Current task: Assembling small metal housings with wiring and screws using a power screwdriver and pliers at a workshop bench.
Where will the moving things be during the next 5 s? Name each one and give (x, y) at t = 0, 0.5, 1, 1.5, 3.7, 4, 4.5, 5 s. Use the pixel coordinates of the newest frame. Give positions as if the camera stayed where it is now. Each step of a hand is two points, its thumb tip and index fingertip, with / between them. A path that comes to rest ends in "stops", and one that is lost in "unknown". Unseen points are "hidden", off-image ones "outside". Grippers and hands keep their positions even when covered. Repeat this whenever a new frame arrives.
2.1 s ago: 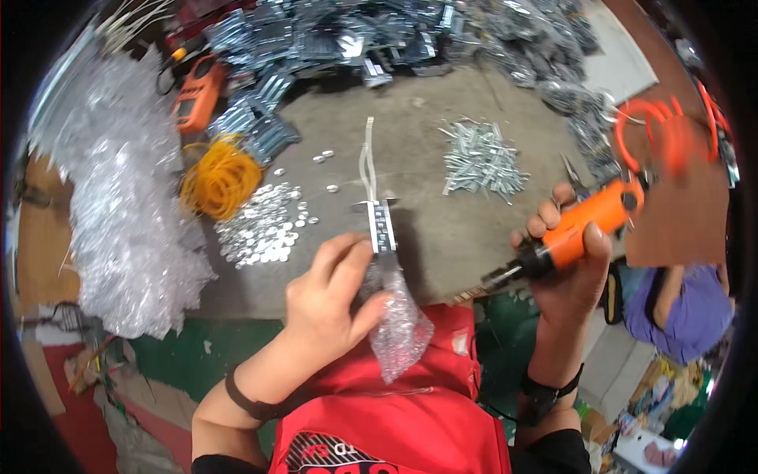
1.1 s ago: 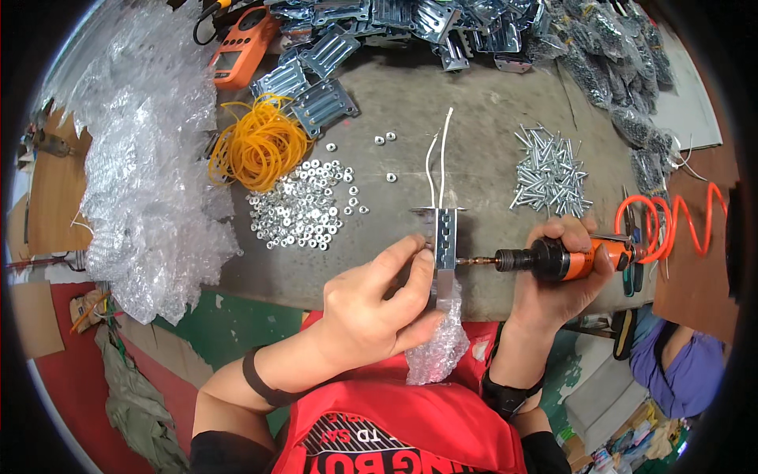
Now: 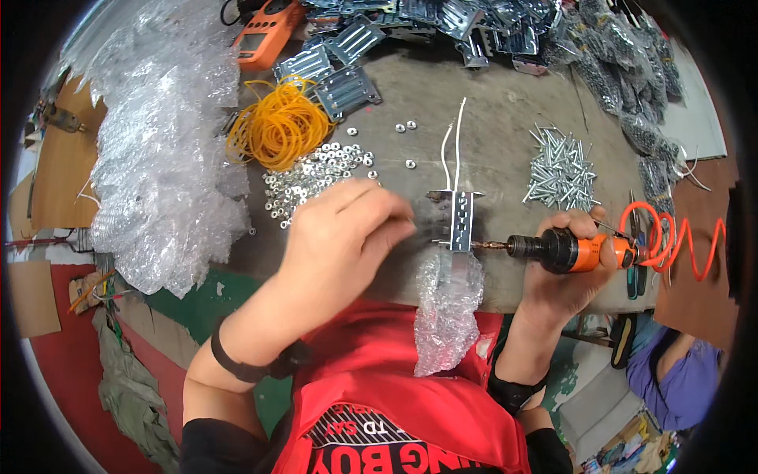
orange power screwdriver: (574, 251) (588, 255) (568, 235) (564, 221) (557, 205) (560, 211) (554, 205) (571, 229)
wired metal housing with bubble wrap: (456, 250) (447, 251) (424, 196) hidden hidden hidden hidden (434, 249)
left hand: (393, 225)/(394, 216) (410, 244)/(410, 235) (398, 217)/(394, 209) (404, 201)/(399, 195) (426, 200)/(424, 193) (426, 207)/(425, 199) (422, 211)/(422, 203) (411, 223)/(409, 220)
right hand: (609, 243)/(601, 211) (604, 245)/(590, 217) (568, 218)/(557, 196) (566, 203)/(557, 180) (566, 189)/(556, 168) (566, 196)/(557, 176) (561, 192)/(550, 174) (572, 216)/(563, 198)

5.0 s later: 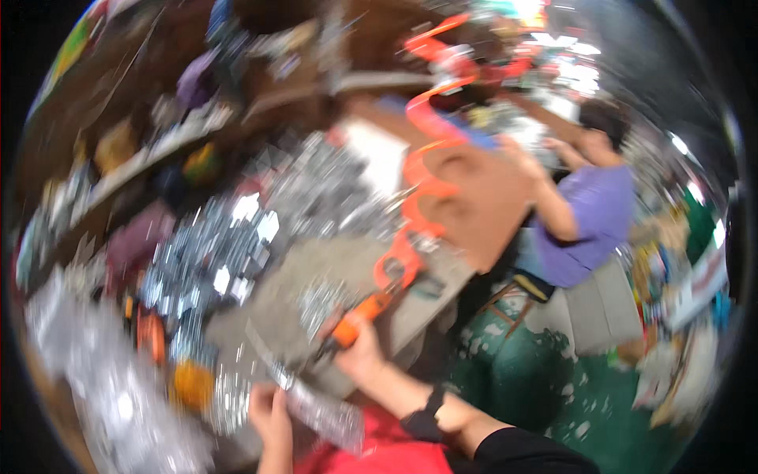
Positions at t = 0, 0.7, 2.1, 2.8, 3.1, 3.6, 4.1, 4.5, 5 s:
left hand: (281, 395)/(278, 394) (291, 396)/(291, 392) (312, 405)/(283, 395) (323, 419)/(282, 389) (321, 418)/(284, 391) (320, 416)/(284, 386) (320, 414)/(287, 387) (321, 414)/(288, 387) (265, 403)/(257, 389)
right hand: (347, 317)/(338, 313) (367, 310)/(353, 306) (363, 302)/(351, 296) (361, 309)/(351, 306) (358, 309)/(349, 308) (363, 306)/(355, 303) (356, 307)/(350, 308) (355, 309)/(348, 308) (362, 307)/(357, 308)

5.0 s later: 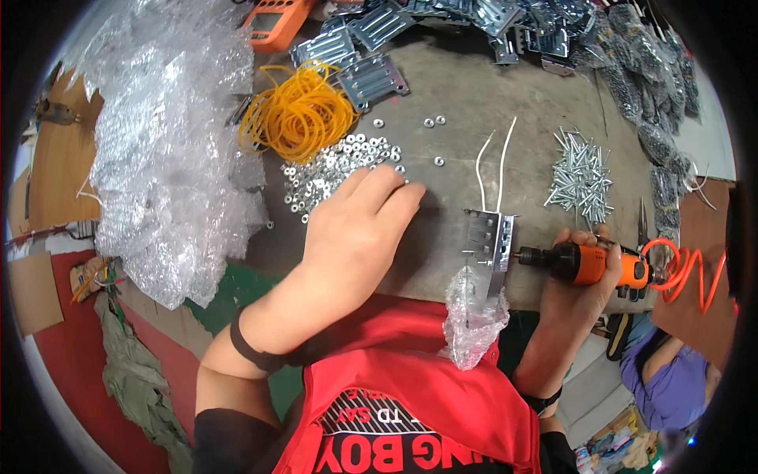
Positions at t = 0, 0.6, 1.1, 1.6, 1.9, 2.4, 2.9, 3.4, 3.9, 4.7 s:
orange power screwdriver: (587, 264) (593, 261) (592, 260) (583, 266) (583, 266) (581, 265) (584, 263) (590, 258) (630, 208) (634, 224)
wired metal housing with bubble wrap: (483, 268) (487, 265) (481, 266) (466, 275) (454, 273) (456, 278) (456, 280) (466, 273) (476, 280) (444, 268)
blue-handled needle-nose pliers: (643, 231) (643, 231) (643, 231) (643, 231) (643, 231) (643, 231) (643, 231) (643, 231) (628, 259) (586, 315)
left hand: (406, 219)/(418, 196) (453, 254)/(453, 244) (446, 260)/(451, 252) (430, 261)/(440, 253) (419, 262)/(437, 249) (416, 272)/(437, 254) (417, 277)/(437, 257) (426, 263)/(435, 226) (422, 282)/(473, 204) (423, 278)/(431, 248)
right hand: (619, 248)/(602, 228) (621, 247)/(607, 228) (619, 245)/(604, 227) (617, 249)/(602, 232) (616, 245)/(597, 229) (617, 245)/(597, 237) (619, 249)/(598, 238) (619, 246)/(603, 224) (624, 232)/(647, 212) (581, 329)/(602, 285)

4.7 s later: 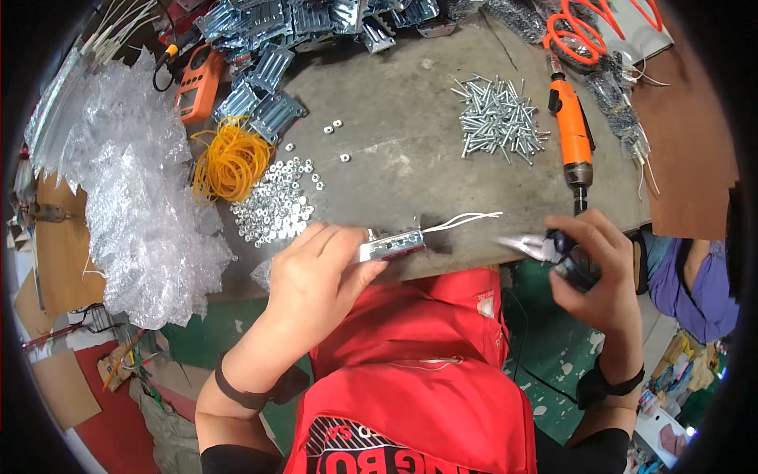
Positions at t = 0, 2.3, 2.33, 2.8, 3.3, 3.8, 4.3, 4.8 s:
wired metal housing with bubble wrap: (374, 249) (385, 256) (387, 254) (397, 241) (411, 238) (376, 212) (337, 215) (288, 179)
blue-handled needle-nose pliers: (554, 250) (481, 247) (481, 247) (487, 245) (476, 255) (543, 230) (461, 210) (402, 176)
left hand: (371, 267)/(364, 236) (396, 264)/(372, 242) (397, 264)/(374, 242) (401, 258)/(381, 231) (376, 260)/(379, 234) (362, 250)/(351, 184) (346, 253)/(360, 200) (301, 218)/(322, 171)
right hand: (562, 268)/(559, 212) (486, 264)/(496, 234) (487, 266)/(496, 235) (501, 265)/(506, 233) (515, 266)/(522, 222) (541, 272)/(550, 233) (496, 248)/(481, 219) (436, 221)/(419, 186)

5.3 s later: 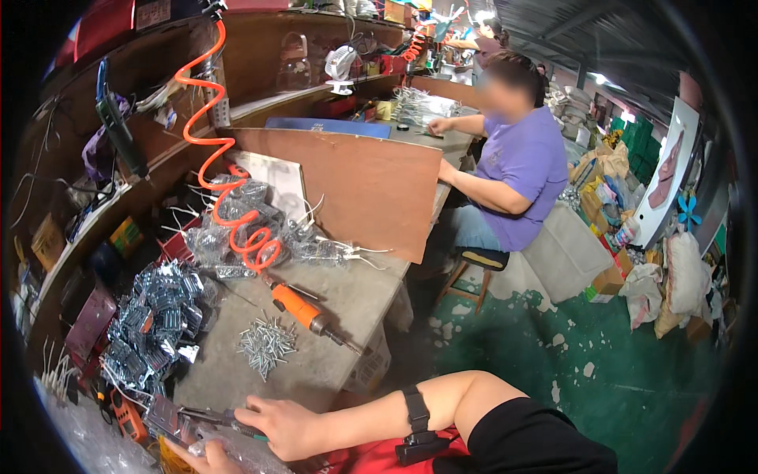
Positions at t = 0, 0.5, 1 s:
wired metal housing with bubble wrap: (181, 433) (186, 413) (213, 428)
blue-handled needle-nose pliers: (231, 419) (239, 408) (252, 406)
left hand: (207, 430)/(170, 420) (198, 424)/(164, 406) (224, 442)/(213, 409)
right hand: (273, 434)/(240, 414) (279, 426)/(247, 402) (292, 411)/(266, 403)

